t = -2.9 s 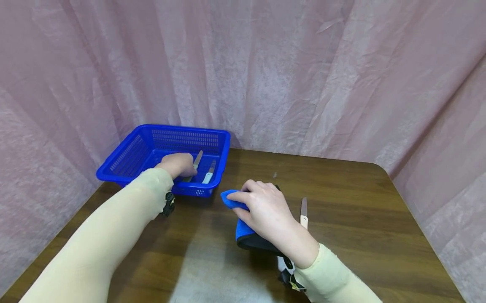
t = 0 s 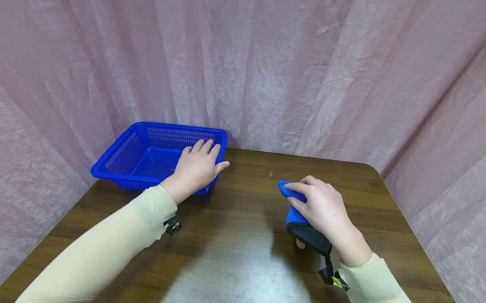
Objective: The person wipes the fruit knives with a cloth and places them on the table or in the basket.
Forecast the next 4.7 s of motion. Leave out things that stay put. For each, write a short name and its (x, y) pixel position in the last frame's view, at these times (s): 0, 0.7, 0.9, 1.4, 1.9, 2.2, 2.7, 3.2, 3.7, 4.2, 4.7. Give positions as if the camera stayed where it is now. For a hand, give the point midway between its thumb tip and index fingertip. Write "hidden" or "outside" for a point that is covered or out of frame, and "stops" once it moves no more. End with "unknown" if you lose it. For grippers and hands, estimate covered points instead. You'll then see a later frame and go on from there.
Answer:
fruit knife with cream handle: (300, 243) (300, 243) (300, 243) (300, 243) (300, 243) (300, 243) (300, 243) (305, 212) (305, 212) (300, 214) (293, 211)
blue and black cloth: (301, 219) (317, 221) (320, 221) (324, 222) (330, 223) (333, 224) stops
left hand: (222, 154) (242, 168) (249, 174) (268, 194) (283, 210) (287, 217) (298, 227) (303, 235) (301, 240) (294, 240) (286, 235)
right hand: (285, 192) (301, 193) (305, 193) (310, 194) (316, 194) (319, 196) (322, 197) (323, 198) (323, 199) (322, 199) (319, 200)

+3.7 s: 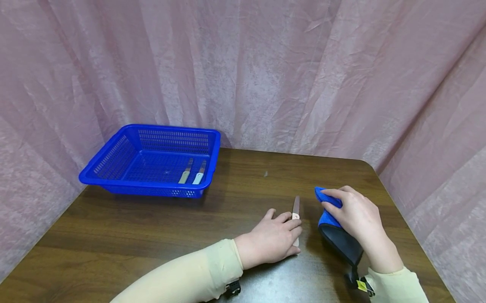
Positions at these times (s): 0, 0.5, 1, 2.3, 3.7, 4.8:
fruit knife with cream handle: (295, 221) (290, 223) (282, 221) (281, 222) (220, 200) (222, 180)
blue and black cloth: (333, 226) (332, 226) (330, 227) (330, 226) (313, 218) (284, 208)
left hand: (297, 240) (291, 241) (282, 236) (276, 226) (233, 201) (221, 189)
right hand: (318, 198) (317, 199) (315, 199) (315, 199) (297, 190) (269, 181)

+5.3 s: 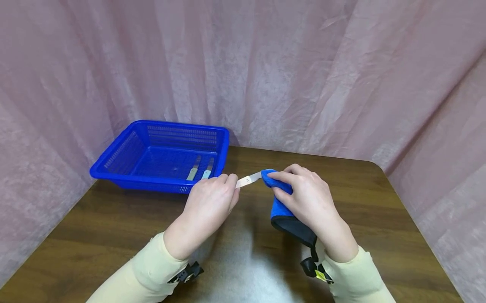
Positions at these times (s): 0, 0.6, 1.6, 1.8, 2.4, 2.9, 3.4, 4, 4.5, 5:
blue and black cloth: (287, 210) (281, 209) (280, 211) (282, 211) (286, 208) (289, 206) (293, 204) (299, 202) (297, 200) (283, 207)
right hand: (270, 182) (263, 181) (261, 183) (262, 183) (267, 180) (272, 177) (276, 175) (283, 173) (281, 170) (264, 179)

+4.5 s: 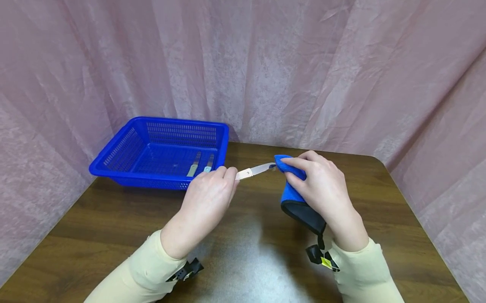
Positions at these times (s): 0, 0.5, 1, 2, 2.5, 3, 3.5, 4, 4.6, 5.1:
blue and black cloth: (298, 196) (283, 203) (281, 205) (285, 203) (291, 201) (296, 199) (300, 198) stops
right hand: (281, 166) (264, 176) (262, 178) (267, 176) (273, 173) (278, 170) (283, 168) stops

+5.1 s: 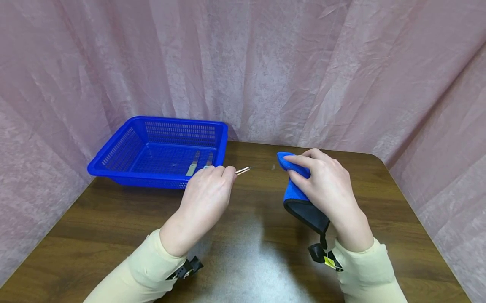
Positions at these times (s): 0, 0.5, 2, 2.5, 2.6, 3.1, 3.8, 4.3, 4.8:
blue and black cloth: (301, 194) (299, 196) (293, 200) (287, 201) stops
left hand: (228, 177) (225, 177) (234, 180) (237, 179) stops
right hand: (285, 164) (282, 166) (273, 170) (267, 173) (267, 174) (262, 178) (263, 179) (264, 177) (266, 176)

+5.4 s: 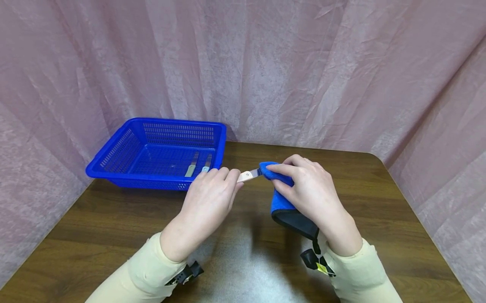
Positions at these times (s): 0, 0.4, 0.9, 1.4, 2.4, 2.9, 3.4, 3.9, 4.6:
blue and black cloth: (288, 202) (290, 201) (293, 199) (297, 198) (289, 200) (282, 203) (280, 205) (280, 205) (286, 202)
right hand: (269, 174) (271, 172) (275, 170) (279, 168) (272, 170) (262, 176) (260, 178) (261, 178) (266, 174)

